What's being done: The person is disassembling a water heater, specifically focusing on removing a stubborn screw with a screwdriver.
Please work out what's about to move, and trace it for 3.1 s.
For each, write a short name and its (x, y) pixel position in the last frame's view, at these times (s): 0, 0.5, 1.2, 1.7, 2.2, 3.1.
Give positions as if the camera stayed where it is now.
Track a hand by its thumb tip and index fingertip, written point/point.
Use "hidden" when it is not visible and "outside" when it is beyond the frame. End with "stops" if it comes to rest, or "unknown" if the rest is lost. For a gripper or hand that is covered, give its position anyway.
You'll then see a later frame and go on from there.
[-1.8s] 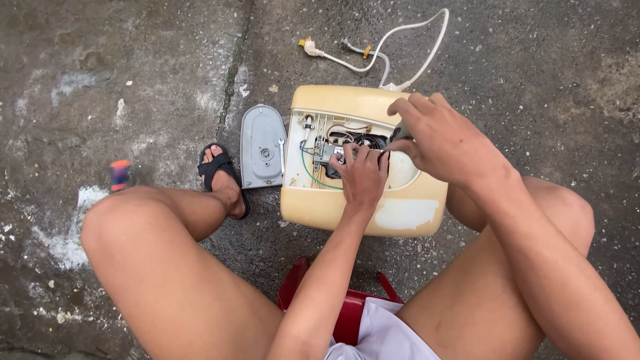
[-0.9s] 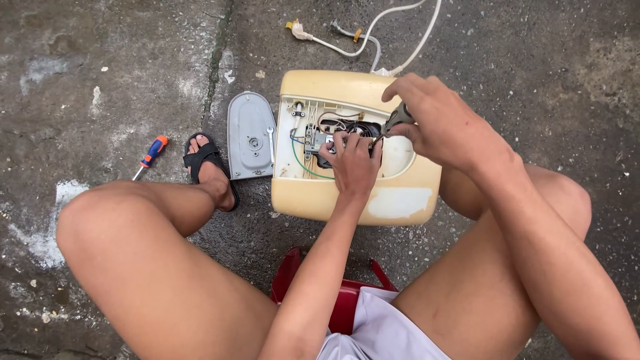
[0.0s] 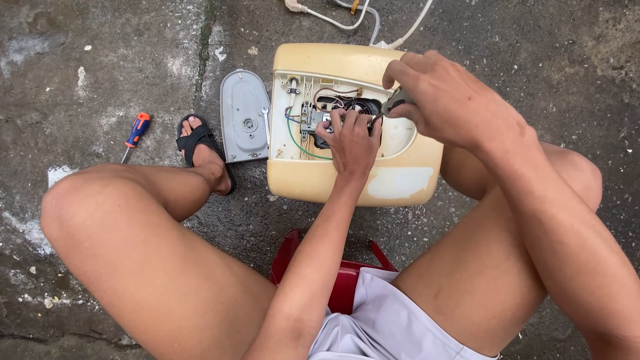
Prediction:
right hand: (395, 114)/(390, 85) (366, 104)/(410, 56) (397, 106)/(399, 67) (359, 123)/(397, 48) (385, 102)/(376, 53) (379, 77)/(412, 65)

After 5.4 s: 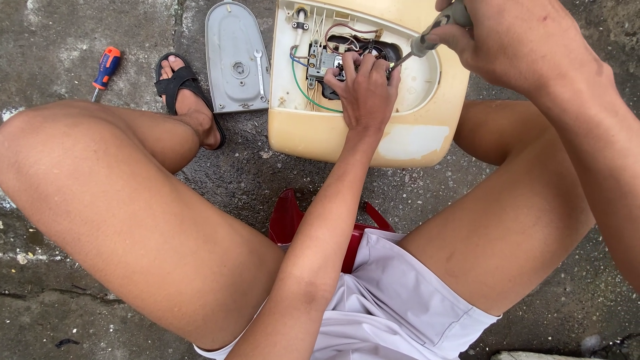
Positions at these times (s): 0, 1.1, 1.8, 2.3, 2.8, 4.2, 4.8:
right hand: (435, 38)/(455, 14) (445, 62)/(443, 15) (454, 50)/(439, 2) (424, 14)/(455, 1) (414, 44)/outside (417, 17)/outside (422, 23)/outside

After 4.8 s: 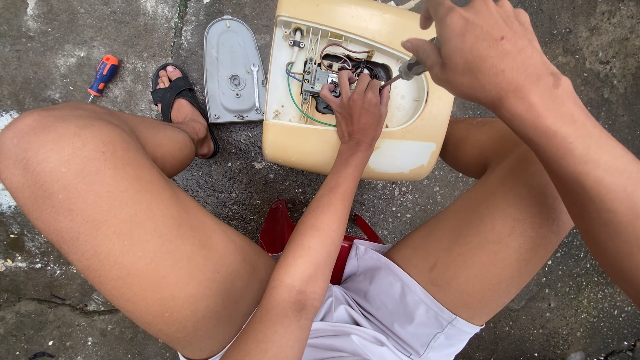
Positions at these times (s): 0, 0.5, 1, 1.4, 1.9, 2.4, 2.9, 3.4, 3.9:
grey-handled screwdriver: (412, 68) (415, 72) (416, 64) (413, 65) (414, 67) (413, 67) (421, 58) (415, 66) (411, 64)
right hand: (410, 49)/(430, 19) (409, 50)/(436, 22) (413, 82)/(420, 31) (428, 64)/(426, 22) (420, 46)/(443, 36) (406, 45)/(444, 32) (410, 57)/(426, 19) (417, 72)/(410, 21) (433, 76)/(414, 25)

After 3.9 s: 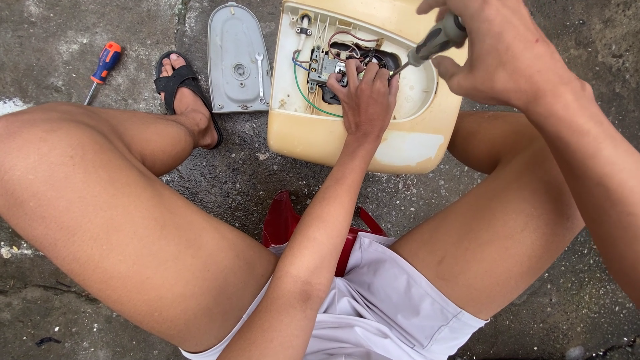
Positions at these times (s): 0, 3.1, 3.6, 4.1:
right hand: (444, 64)/(427, 11) (454, 6)/(454, 9) (456, 55)/(449, 9) (453, 62)/(430, 7)

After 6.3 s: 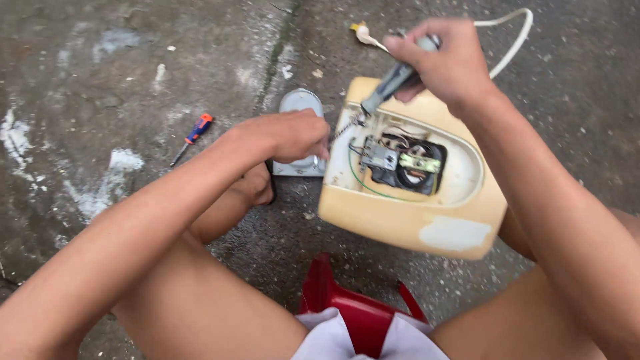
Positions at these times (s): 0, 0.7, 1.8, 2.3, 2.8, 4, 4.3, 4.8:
grey-handled screwdriver: (378, 98) (404, 118) (437, 153) (445, 151) (448, 149) (474, 150) (474, 152) (487, 152)
small metal screw: hidden (329, 139) (348, 148) (360, 152) (358, 128) (387, 125) (383, 129) (389, 117)
left hand: (329, 160)/(310, 153) (341, 134)/(332, 140) (354, 144)/(362, 137) (366, 149)/(375, 129) (377, 115)/(369, 105) (386, 133)/(389, 115) (384, 136)/(387, 118) (392, 135)/(390, 112)
right hand: (386, 45)/(402, 59) (428, 86)/(425, 95) (490, 129)/(499, 146) (500, 122)/(511, 143) (508, 133)/(514, 159) (549, 129)/(543, 156) (554, 132)/(546, 158) (584, 134)/(570, 164)

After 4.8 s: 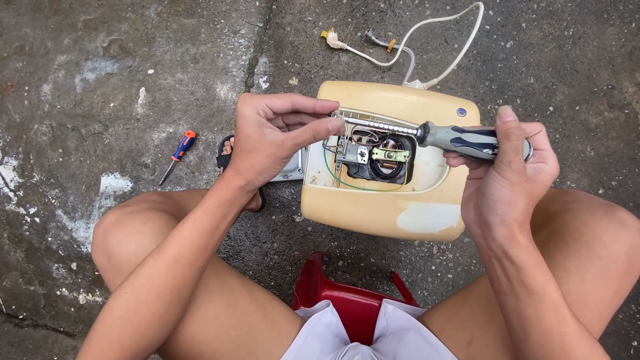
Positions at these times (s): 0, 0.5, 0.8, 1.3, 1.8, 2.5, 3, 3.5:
grey-handled screwdriver: (432, 135) (425, 126) (402, 131) (385, 174) (375, 182) (415, 164) (412, 172) (411, 167)
small metal screw: (334, 113) (317, 96) (326, 97) hidden hidden hidden hidden hidden
left hand: (339, 129)/(335, 109) (316, 95)/(316, 85) (326, 100)/(327, 89) (345, 115)/(351, 105) (302, 86)/(317, 77) (245, 149)/(229, 136) (274, 154)/(273, 156) (229, 137)/(221, 140)
right hand: (508, 110)/(503, 138) (490, 108)/(495, 134) (432, 153)/(438, 134) (374, 169)/(358, 169) (367, 175)/(365, 188) (409, 150)/(396, 165) (404, 158)/(393, 171) (404, 158)/(394, 174)

